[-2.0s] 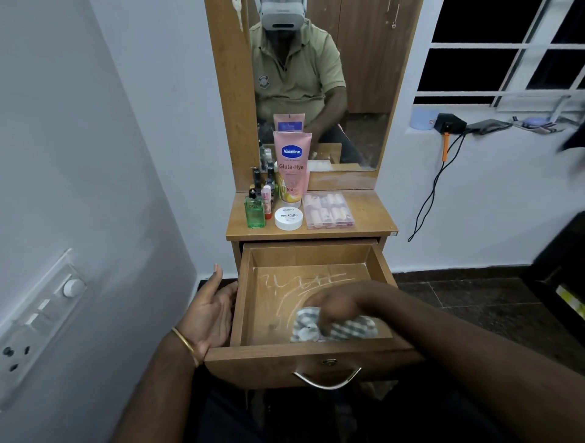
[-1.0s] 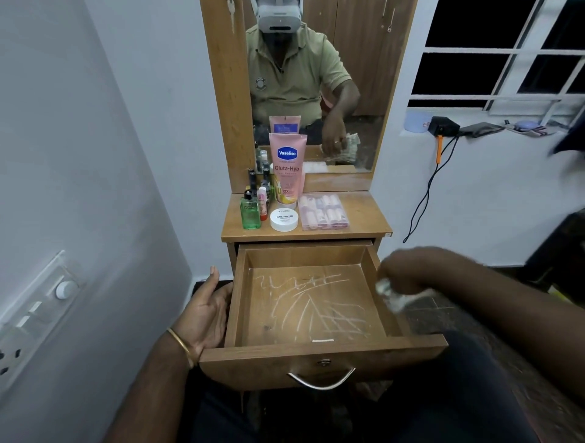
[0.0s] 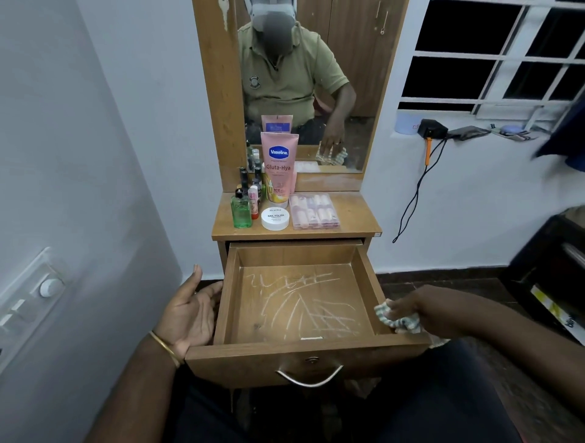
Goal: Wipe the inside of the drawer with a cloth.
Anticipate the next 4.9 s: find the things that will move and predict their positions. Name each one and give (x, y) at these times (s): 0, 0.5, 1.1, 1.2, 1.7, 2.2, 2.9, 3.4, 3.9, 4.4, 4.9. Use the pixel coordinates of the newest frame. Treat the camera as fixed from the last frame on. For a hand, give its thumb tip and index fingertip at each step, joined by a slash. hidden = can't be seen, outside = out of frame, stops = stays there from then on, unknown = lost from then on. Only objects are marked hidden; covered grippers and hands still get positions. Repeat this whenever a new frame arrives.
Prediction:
striped cloth: (399, 318) (221, 328) (216, 353) (199, 355) (318, 279) (281, 279) (305, 277) (324, 283) (285, 277) (324, 279) (272, 283)
left hand: (205, 264)/(240, 282) (197, 275)/(233, 284) (190, 276)/(229, 283) (187, 277)/(226, 285) (202, 273)/(239, 284) (206, 274)/(237, 284) (207, 273)/(235, 284) (211, 273)/(237, 284) (210, 271)/(238, 284) stops
right hand: (415, 320)/(388, 317) (234, 329)/(215, 327) (232, 366)/(204, 364) (210, 359)/(187, 358) (323, 277)/(309, 280) (289, 280)/(286, 277) (307, 283)/(307, 284) (288, 284)/(289, 277) (286, 291)/(270, 282) (304, 279)/(306, 270) (274, 295)/(257, 287)

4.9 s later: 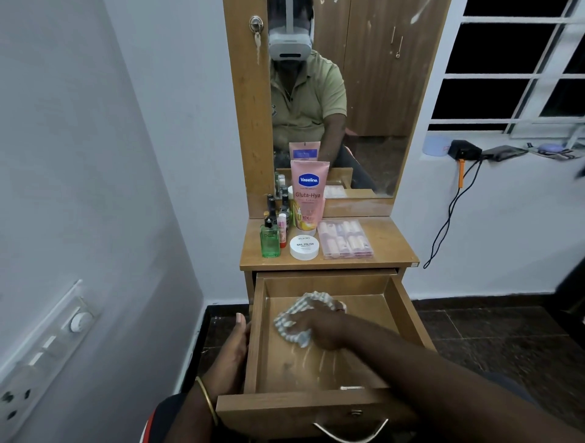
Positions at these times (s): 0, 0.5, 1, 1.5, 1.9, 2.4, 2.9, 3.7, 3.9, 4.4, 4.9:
striped cloth: (302, 317) (365, 315) (294, 327) (360, 326) (286, 338) (344, 334) (283, 349) (281, 360) (275, 374) (368, 353) (304, 375)
left hand: (241, 308)/(271, 320) (242, 309)/(269, 320) (238, 311)/(268, 320) (234, 312)/(267, 322) (222, 315)/(265, 328) (222, 315)/(265, 327) (221, 316)/(264, 329) (224, 317)/(265, 331) stops
right hand: (305, 331)/(285, 322) (342, 325)/(343, 327) (307, 342)/(281, 332) (331, 345)/(333, 340) (293, 356)/(278, 352) (352, 350)/(346, 334) (296, 372)/(277, 375) (288, 369)/(292, 356) (282, 387)/(274, 385) (362, 357)/(363, 342) (309, 383)/(298, 381)

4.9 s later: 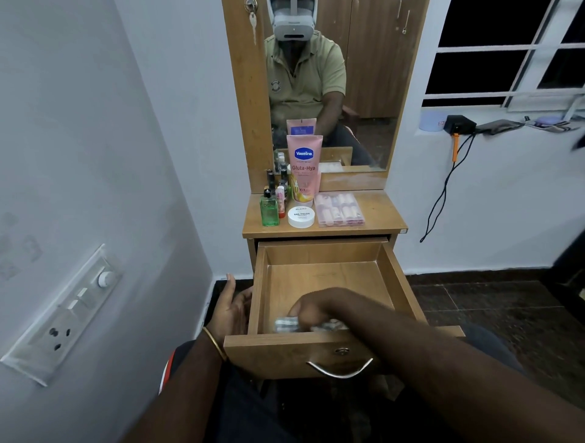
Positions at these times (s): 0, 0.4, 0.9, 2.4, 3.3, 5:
striped cloth: (300, 324) (353, 324) (347, 277) (271, 272) (289, 316) (311, 341)
right hand: (303, 330)/(295, 330) (376, 325)/(374, 320) (358, 284)/(351, 269) (281, 281)/(275, 271) (291, 314)/(278, 312) (322, 353)/(306, 350)

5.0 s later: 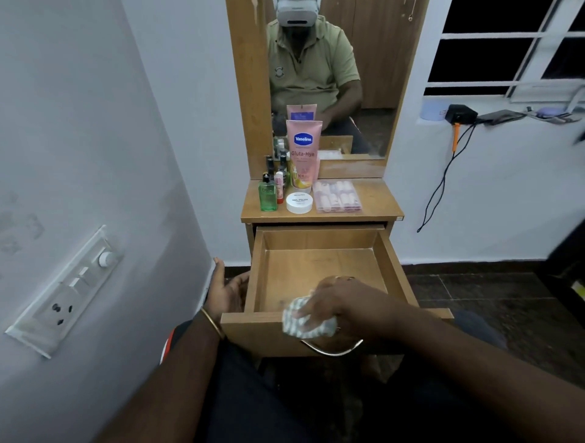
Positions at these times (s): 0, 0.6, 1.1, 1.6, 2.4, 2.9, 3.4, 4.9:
striped cloth: (306, 320) (460, 300) (373, 236) (399, 287) (288, 258) (268, 250) (257, 300) (411, 211)
right hand: (316, 331)/(301, 328) (487, 293)/(451, 302) (382, 243)/(372, 243) (417, 295)/(392, 284) (294, 247)/(285, 249) (269, 249)/(268, 241) (271, 301)/(255, 296) (419, 189)/(404, 197)

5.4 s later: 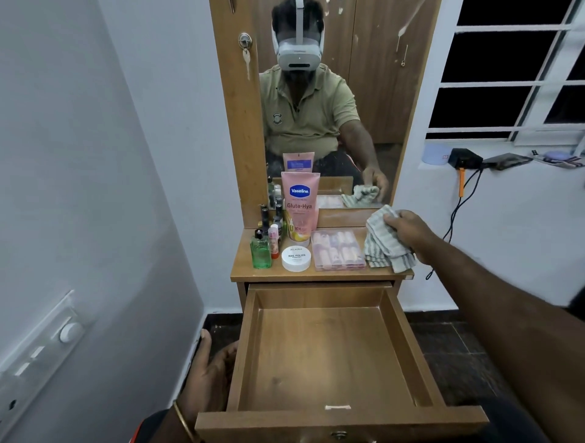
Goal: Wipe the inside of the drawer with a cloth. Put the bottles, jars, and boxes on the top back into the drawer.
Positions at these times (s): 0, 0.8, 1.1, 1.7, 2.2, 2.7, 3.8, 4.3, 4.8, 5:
clear plastic box with pink contents: (337, 250) (337, 250) (335, 252) (336, 292) (353, 349) (362, 369) (363, 381) (368, 384) stops
round white jar: (295, 258) (295, 258) (295, 258) (295, 258) (295, 258) (295, 258) (295, 258) (296, 257) (317, 275) (356, 317)
right hand: (386, 216)/(384, 222) (337, 278)/(324, 223) (337, 278)/(325, 225) (330, 331)/(331, 249) (331, 359)/(348, 288) (337, 368)/(353, 319) (339, 372)/(358, 352) (281, 267)/(306, 242) (300, 283)/(326, 252) (338, 330)/(360, 292)

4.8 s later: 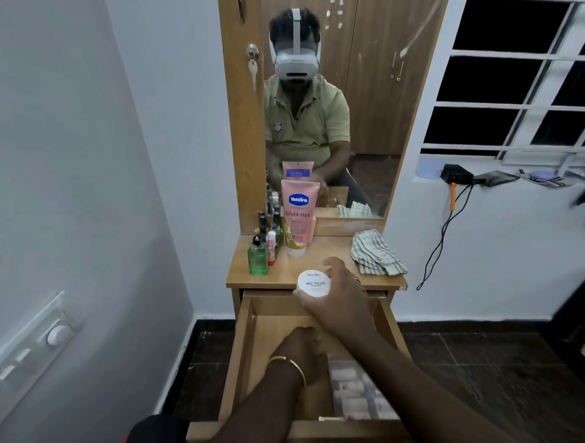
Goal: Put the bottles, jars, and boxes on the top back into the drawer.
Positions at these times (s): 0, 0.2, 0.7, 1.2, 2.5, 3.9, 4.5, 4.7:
round white jar: (314, 284) (351, 327) (359, 380) (364, 386) stops
pink Vaseline lotion tube: (298, 215) (298, 215) (298, 215) (298, 215) (333, 326) (341, 327) stops
small pink bottle with white cap: (312, 229) (312, 229) (312, 229) (312, 229) (312, 229) (306, 222) (322, 228) (346, 258)
left hand: (331, 357)/(323, 344) (326, 354)/(320, 345) (323, 353)/(313, 343) (326, 351)/(317, 345) (301, 327)/(291, 312) (331, 351)/(301, 308) (327, 343)/(294, 306) (309, 314)/(296, 309)
right hand: (297, 292)/(323, 262) (334, 340)/(356, 302) (344, 401)/(359, 361) (312, 210)/(321, 182) (358, 337)/(362, 328) (316, 235)/(310, 204) (321, 220)/(331, 209) (353, 236)/(362, 234)

